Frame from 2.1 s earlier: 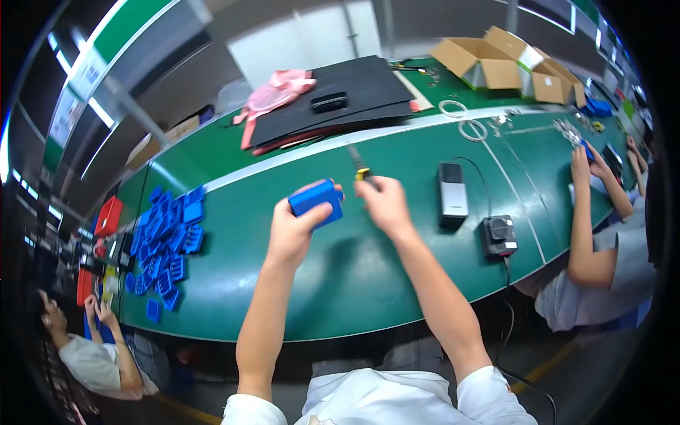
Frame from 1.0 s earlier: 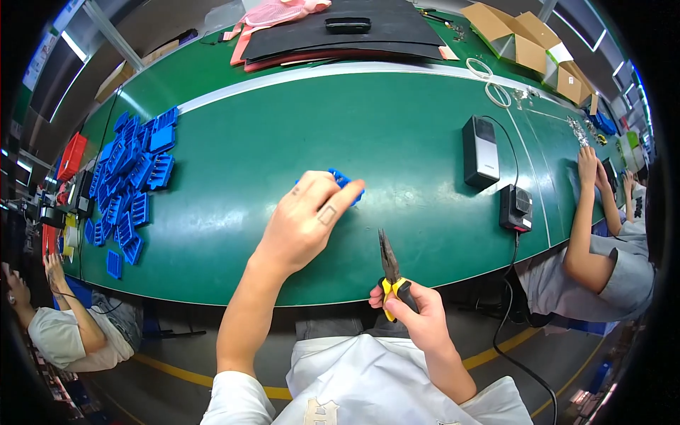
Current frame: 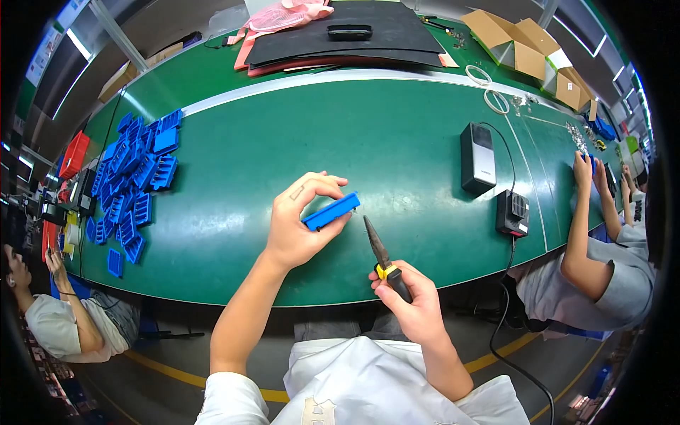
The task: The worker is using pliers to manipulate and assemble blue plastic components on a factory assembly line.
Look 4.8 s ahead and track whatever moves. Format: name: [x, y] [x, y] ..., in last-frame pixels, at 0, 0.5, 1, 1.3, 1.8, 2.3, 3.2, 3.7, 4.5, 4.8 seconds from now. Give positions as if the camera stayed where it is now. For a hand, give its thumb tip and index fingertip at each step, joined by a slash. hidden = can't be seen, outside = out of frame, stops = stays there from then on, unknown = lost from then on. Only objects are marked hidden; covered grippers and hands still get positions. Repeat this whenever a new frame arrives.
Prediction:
yellow and black needle-nose pliers: [386, 271] [380, 266] [381, 267] [384, 267] [389, 269] [377, 271] [379, 270] [368, 275] [378, 277] [377, 274]
left hand: [345, 213]/[344, 196] [344, 209]/[349, 194] [344, 213]/[353, 197] [351, 216]/[353, 200] [349, 213]/[353, 193] [353, 217]/[360, 195] [354, 213]/[360, 195] [357, 215]/[361, 195] [347, 213]/[353, 190] [352, 217]/[358, 195]
right hand: [380, 288]/[377, 280] [373, 284]/[373, 276] [372, 282]/[373, 276] [374, 282]/[382, 284] [382, 286]/[378, 283] [375, 286]/[370, 281] [374, 288]/[380, 286] [366, 294]/[364, 285] [373, 294]/[372, 286] [372, 289]/[371, 282]

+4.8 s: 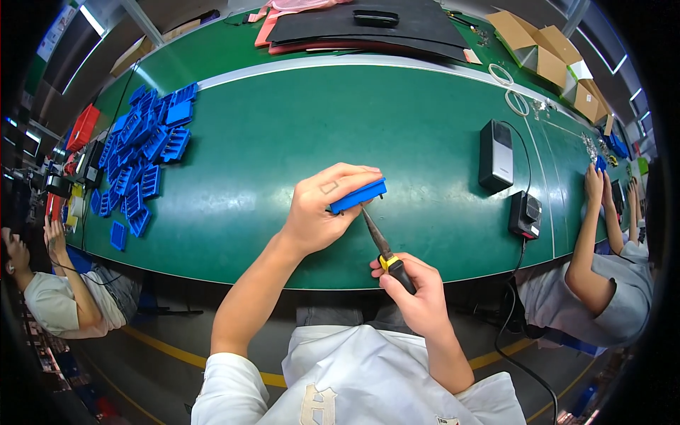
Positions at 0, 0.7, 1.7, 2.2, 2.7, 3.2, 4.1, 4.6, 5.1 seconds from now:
yellow and black needle-nose pliers: [389, 261] [391, 261] [459, 209] [461, 206] [460, 223] [413, 284] [410, 284] [446, 269] [455, 209]
blue plastic battery holder: [358, 195] [361, 198] [357, 211] [359, 241] [352, 235] [355, 240] [356, 242] [347, 245] [380, 345]
left hand: [369, 201]/[379, 179] [363, 203]/[382, 179] [373, 226]/[357, 183] [373, 239]/[380, 222] [368, 233]/[371, 216] [366, 236]/[371, 219] [366, 240]/[376, 222] [365, 253]/[355, 212] [371, 338]/[385, 319]
right hand: [383, 277]/[382, 269] [383, 276]/[383, 272] [447, 238]/[463, 224] [456, 231]/[469, 229] [461, 240]/[458, 240] [414, 299]/[408, 290] [409, 299]/[405, 293] [439, 295]/[440, 285] [399, 348]/[392, 335]

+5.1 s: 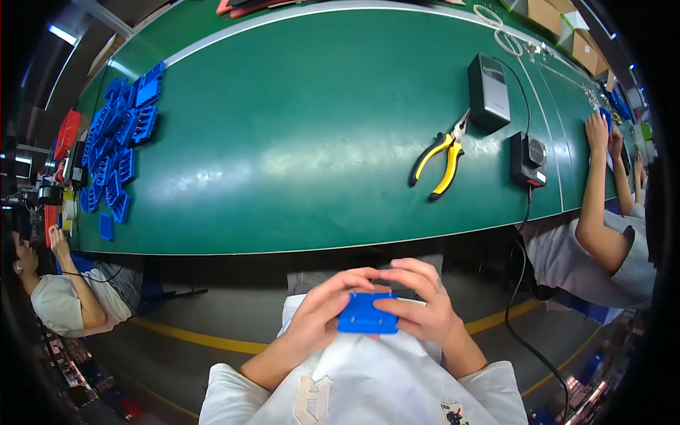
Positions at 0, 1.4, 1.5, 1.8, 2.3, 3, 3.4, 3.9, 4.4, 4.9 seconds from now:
blue plastic battery holder: [368, 313] [373, 272] [373, 274] [378, 272] [376, 268] [377, 268] [378, 280] [383, 272] [371, 259] [371, 257]
left hand: [355, 305]/[371, 283] [367, 285]/[360, 259] [367, 286]/[360, 260] [371, 285]/[369, 254] [367, 277]/[368, 253] [366, 271]/[370, 263] [366, 278]/[369, 272] [371, 283]/[373, 266] [388, 266]/[382, 249] [363, 268]/[351, 238]
right hand: [392, 315]/[380, 301] [373, 283]/[373, 260] [373, 284]/[371, 262] [379, 278]/[373, 264] [379, 269]/[377, 253] [386, 265]/[381, 256] [391, 264]/[379, 271] [401, 267]/[385, 262] [386, 284]/[388, 242] [372, 269]/[370, 239]

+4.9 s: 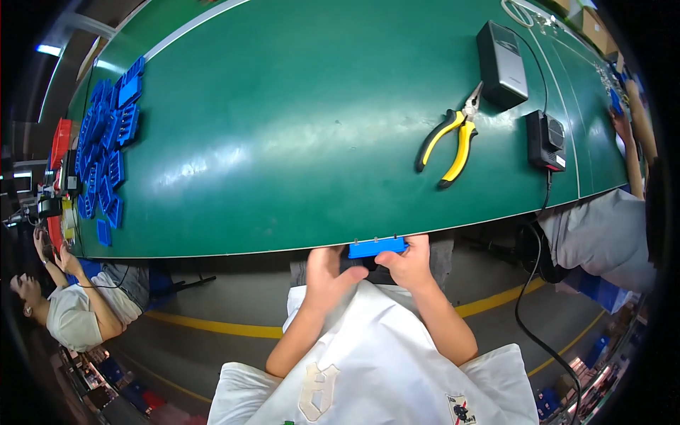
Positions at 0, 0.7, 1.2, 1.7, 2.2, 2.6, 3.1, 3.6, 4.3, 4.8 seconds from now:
blue plastic battery holder: [377, 248] [381, 253] [382, 260] [382, 258] [383, 261] [384, 273] [395, 296] [342, 271] [148, 242] [161, 249]
left hand: [368, 260]/[355, 227] [365, 254]/[366, 233] [360, 269]/[383, 239] [364, 263]/[379, 241] [363, 262]/[378, 247] [361, 261]/[382, 257] [382, 285]/[382, 280] [333, 269]/[340, 259] [156, 251]/[132, 246] [165, 261]/[142, 251]
right hand: [378, 264]/[376, 227] [385, 267]/[382, 234] [384, 259]/[375, 252] [387, 255]/[377, 250] [388, 259]/[378, 249] [387, 261]/[378, 258] [400, 279]/[395, 292] [404, 267]/[394, 260] [437, 199]/[432, 207] [435, 206]/[432, 214]

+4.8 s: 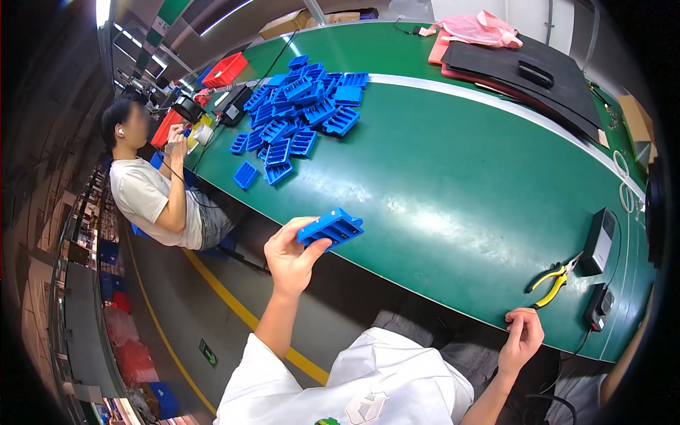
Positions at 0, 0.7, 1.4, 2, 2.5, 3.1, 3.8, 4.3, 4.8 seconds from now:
blue plastic battery holder: [330, 229] [449, 349] [454, 349] [455, 349] [457, 358] [336, 249] [234, 144] hidden hidden
left hand: [330, 240]/[319, 219] [449, 348]/[454, 334] [447, 346]/[447, 336] [453, 334]/[444, 346] [453, 339]/[456, 345] [324, 231]/[333, 236] [219, 141]/[209, 135] [422, 221]/[432, 222] [450, 248]/[458, 245]
right hand: [519, 314]/[514, 318] [457, 348]/[456, 346] [458, 352]/[459, 335] [456, 354]/[457, 341] [455, 370]/[450, 360] [517, 326]/[496, 333] [501, 282]/[497, 285] unknown

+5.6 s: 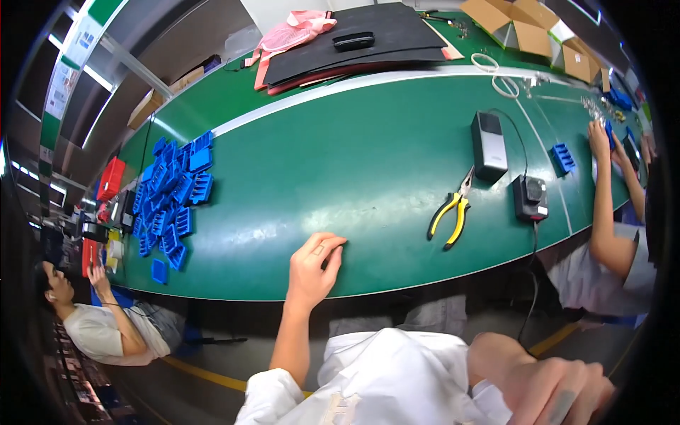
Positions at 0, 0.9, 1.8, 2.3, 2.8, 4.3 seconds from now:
yellow and black needle-nose pliers: [455, 207] [455, 207] [455, 207] [455, 207] [455, 207] [442, 216]
blue plastic battery holder: [563, 158] [563, 158] [563, 158] [563, 158] [569, 160] [367, 200]

